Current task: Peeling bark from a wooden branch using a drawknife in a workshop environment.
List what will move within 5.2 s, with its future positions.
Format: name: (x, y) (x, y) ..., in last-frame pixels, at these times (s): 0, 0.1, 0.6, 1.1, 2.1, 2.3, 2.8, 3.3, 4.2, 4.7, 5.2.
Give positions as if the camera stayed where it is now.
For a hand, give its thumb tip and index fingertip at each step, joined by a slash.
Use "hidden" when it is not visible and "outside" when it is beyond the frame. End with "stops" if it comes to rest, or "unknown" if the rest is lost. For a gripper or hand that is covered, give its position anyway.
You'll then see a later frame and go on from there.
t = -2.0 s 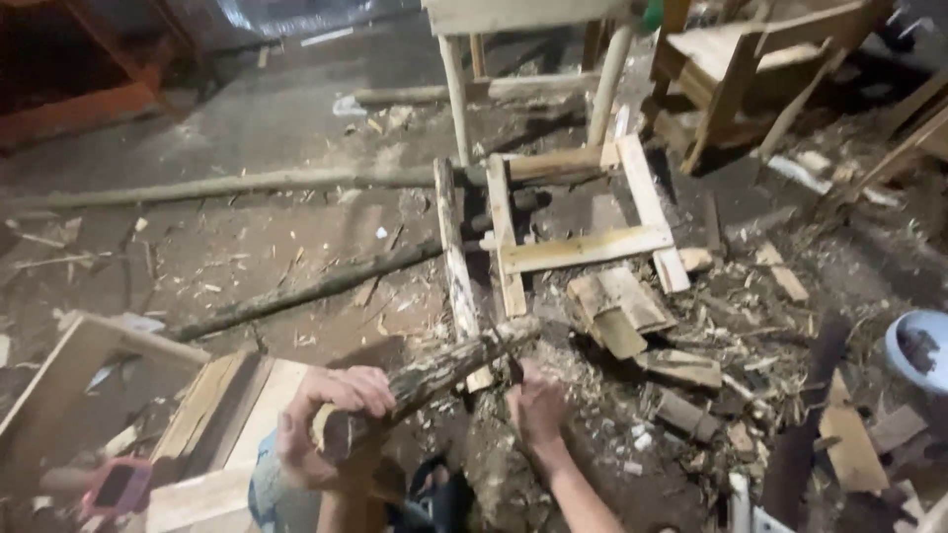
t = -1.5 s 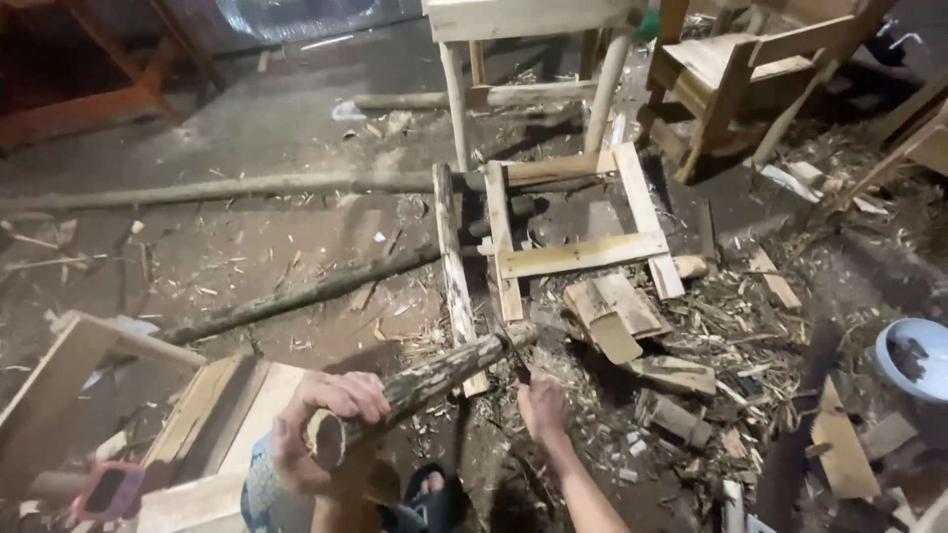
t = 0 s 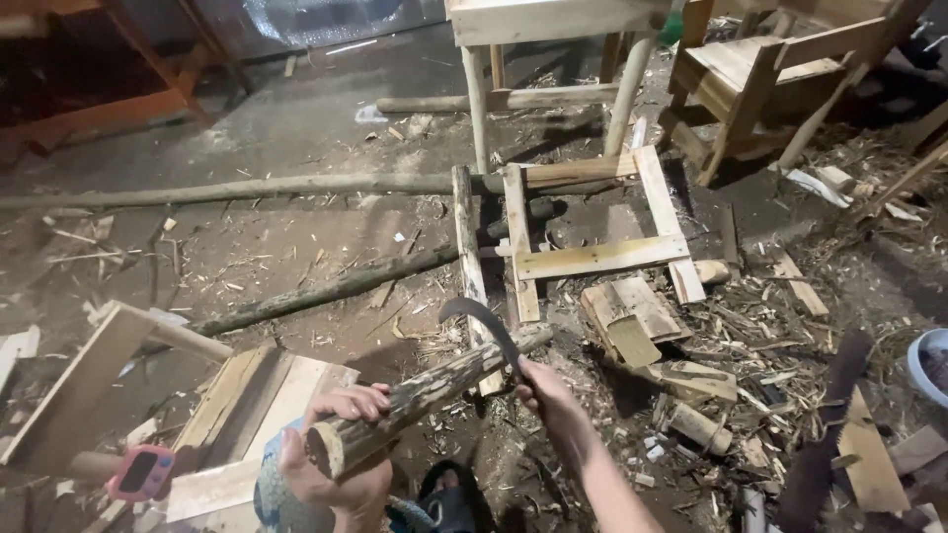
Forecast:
curved sickle knife: (505, 343) (528, 330) (519, 340) (514, 346) (529, 358) (530, 372) (525, 382) (519, 369) (549, 366) (534, 359) (553, 366)
left hand: (290, 435)/(350, 423) (285, 437)/(348, 426) (277, 442)/(344, 432) (288, 441)/(356, 433) (291, 426)/(363, 429) (288, 422)/(364, 432) (299, 429)/(369, 444) (310, 437)/(381, 448) (300, 438)/(371, 449) stops
right hand: (527, 359)/(515, 370) (544, 356)/(533, 366) (531, 362)/(529, 378) (534, 365)/(524, 380) (533, 384)/(529, 379) (528, 385)/(528, 394) (538, 403)/(537, 376) (533, 401)/(532, 404) (553, 383)/(546, 395) (549, 377)/(547, 394) (567, 390)/(559, 395)

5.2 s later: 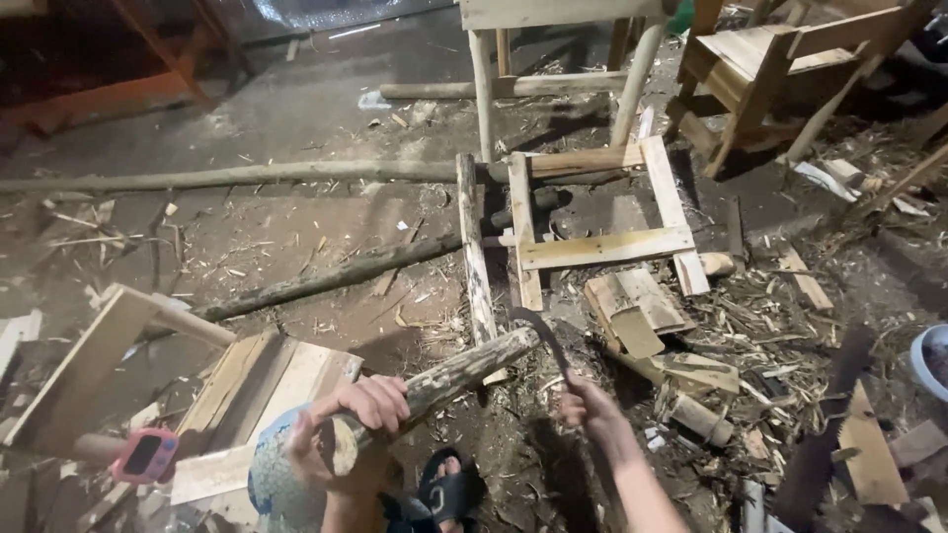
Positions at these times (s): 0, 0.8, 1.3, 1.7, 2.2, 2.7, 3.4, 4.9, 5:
short partly peeled wooden branch: (432, 385) (434, 378) (429, 373) (427, 377) (433, 373) (481, 362) (213, 360) (406, 421) (432, 413)
curved sickle knife: (555, 351) (577, 338) (599, 372) (602, 376) (602, 377) (598, 380) (590, 335) (527, 301) (532, 298)
left hand: (303, 420)/(375, 428) (291, 417)/(365, 426) (283, 405)/(349, 405) (267, 392)/(334, 384) (406, 354)/(437, 353) (496, 388)/(472, 326) (301, 341)/(259, 299) (380, 403)/(404, 366) (391, 399)/(433, 375)
right hand: (569, 375)/(560, 380) (587, 360)/(584, 375) (606, 386)/(596, 399) (624, 390)/(621, 403) (615, 397)/(609, 407) (603, 408)/(598, 416) (592, 366)/(593, 374) (530, 348)/(520, 341) (533, 348)/(524, 341)

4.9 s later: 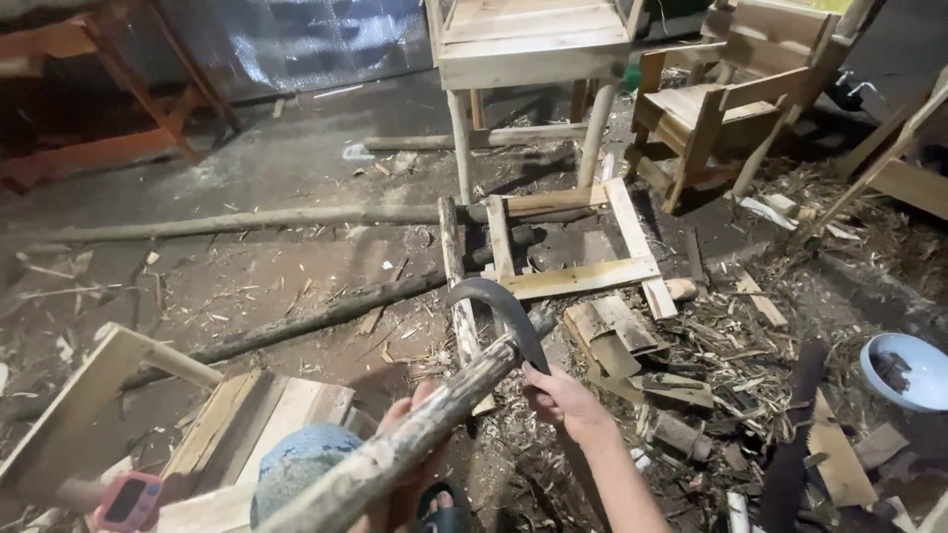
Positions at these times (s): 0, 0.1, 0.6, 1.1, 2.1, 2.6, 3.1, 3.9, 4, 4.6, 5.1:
short partly peeled wooden branch: (415, 437) (437, 431) (438, 425) (435, 421) (437, 439) (446, 428) (456, 430) (444, 435) (443, 439) (460, 436) (430, 429)
curved sickle knife: (521, 326) (527, 322) (490, 368) (498, 349) (521, 342) (506, 360) (546, 334) (518, 364) (535, 348) (561, 334) (562, 342)
left hand: (390, 419)/(411, 384) (398, 419)/(437, 395) (421, 407)/(456, 414) (407, 439)/(432, 397) (393, 488)/(426, 433) (394, 481)/(421, 431) (393, 490)/(426, 436) (388, 483)/(433, 431) (389, 492)/(427, 436) (390, 502)/(430, 447) (388, 479)/(424, 431)
right hand: (527, 370)/(516, 365) (529, 370)/(520, 365) (516, 391)/(519, 394) (541, 394)/(536, 390) (549, 390)/(550, 381) (539, 400)/(540, 385) (564, 380)/(566, 367) (544, 402)/(547, 389) (546, 388)/(549, 381) (573, 378)/(570, 372) (575, 381)/(576, 373)

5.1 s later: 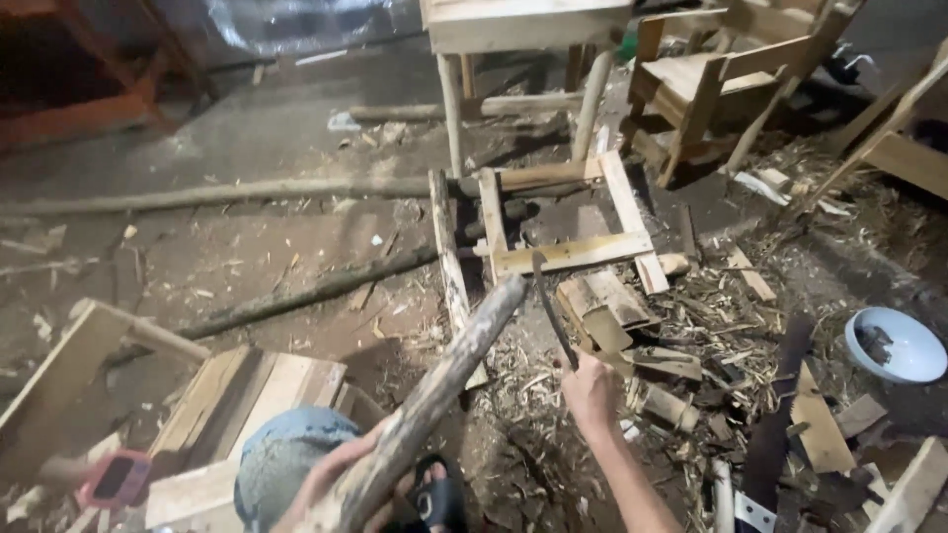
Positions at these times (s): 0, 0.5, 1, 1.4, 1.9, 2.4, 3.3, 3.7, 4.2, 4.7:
short partly peeled wooden branch: (419, 410) (417, 417) (433, 413) (437, 419) (449, 416) (380, 347) (430, 310) (435, 304) (442, 315) (468, 322)
curved sickle knife: (555, 323) (476, 356) (519, 326) (522, 330) (570, 328) (539, 354) (556, 384) stops
piece of sandpaper: (606, 329) (606, 329) (606, 329) (606, 329) (606, 329) (606, 329) (624, 278) (627, 278) (593, 188) (498, 242)
left hand: (376, 460)/(412, 412) (417, 397)/(443, 392) (416, 420)/(455, 385) (401, 441)/(436, 409) (395, 462)/(423, 424) (362, 342)/(404, 335) (402, 311)/(440, 314) (408, 309)/(448, 320) (424, 296)/(460, 306) (454, 310)/(484, 321)
right hand: (565, 361)/(566, 353) (512, 389)/(513, 373) (539, 367)/(538, 357) (546, 365)/(545, 359) (578, 357)/(576, 348) (555, 382)/(574, 359) (599, 302)/(615, 279) (620, 293)/(616, 291) (572, 225)/(578, 211) (523, 289)/(517, 256)

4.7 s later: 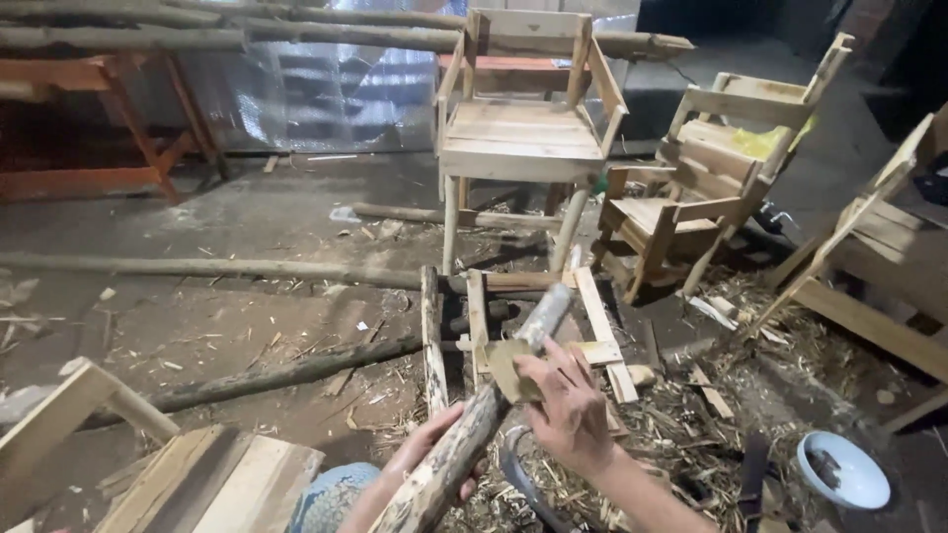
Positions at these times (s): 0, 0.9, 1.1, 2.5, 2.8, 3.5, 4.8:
short partly peeled wooden branch: (471, 426) (473, 444) (473, 451) (447, 504) (441, 496) (436, 495) (438, 526)
piece of sandpaper: (514, 370) (530, 390) (533, 397) (530, 423) (528, 409) (515, 408) (485, 450)
left hand: (459, 414)/(485, 425) (468, 424)/(495, 453) (467, 433)/(497, 459) (467, 438)/(497, 420) (462, 432)/(488, 411) (464, 426)/(491, 404) (471, 455)/(483, 419)
right hand: (523, 396)/(519, 366) (523, 424)/(517, 368) (522, 389)/(527, 363) (538, 430)/(538, 445) (527, 411)/(526, 399) (522, 476)/(496, 417) (523, 447)/(491, 455)

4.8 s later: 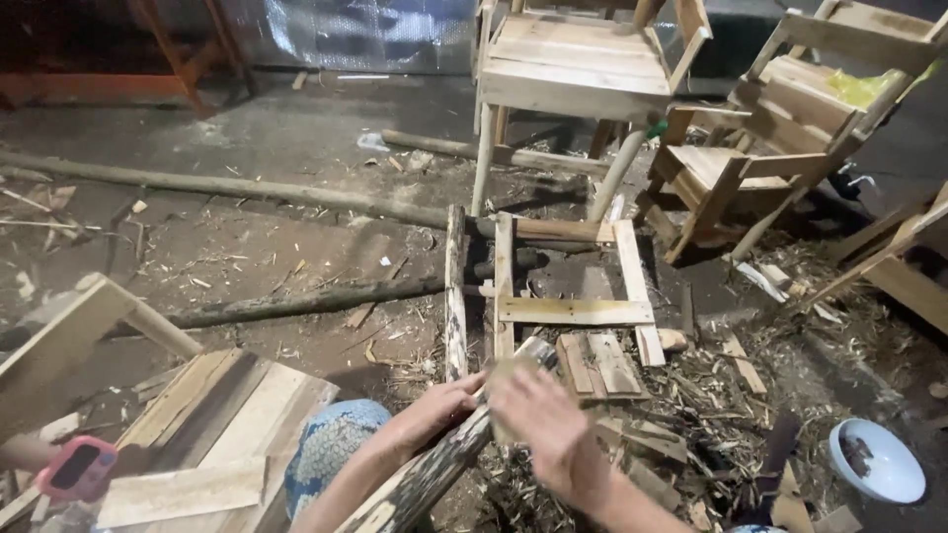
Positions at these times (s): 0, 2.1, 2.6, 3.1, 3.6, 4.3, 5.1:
short partly peeled wooden branch: (440, 462) (433, 453) (436, 445) (439, 446) (457, 448) (499, 409) (508, 399)
piece of sandpaper: (512, 394) (536, 343) (505, 398) (565, 339) (615, 311) (612, 326) (599, 335)
left hand: (482, 399)/(493, 366) (464, 399)/(495, 359) (472, 383)/(503, 366) (477, 380)/(515, 365) (508, 383)/(545, 394) (500, 386)/(532, 375) (500, 389)/(525, 367)
right hand: (539, 398)/(503, 402) (542, 380)/(518, 342) (542, 391)/(522, 368) (570, 357)/(566, 324) (621, 320)/(593, 333) (606, 333)/(602, 324) (578, 345)/(583, 319)

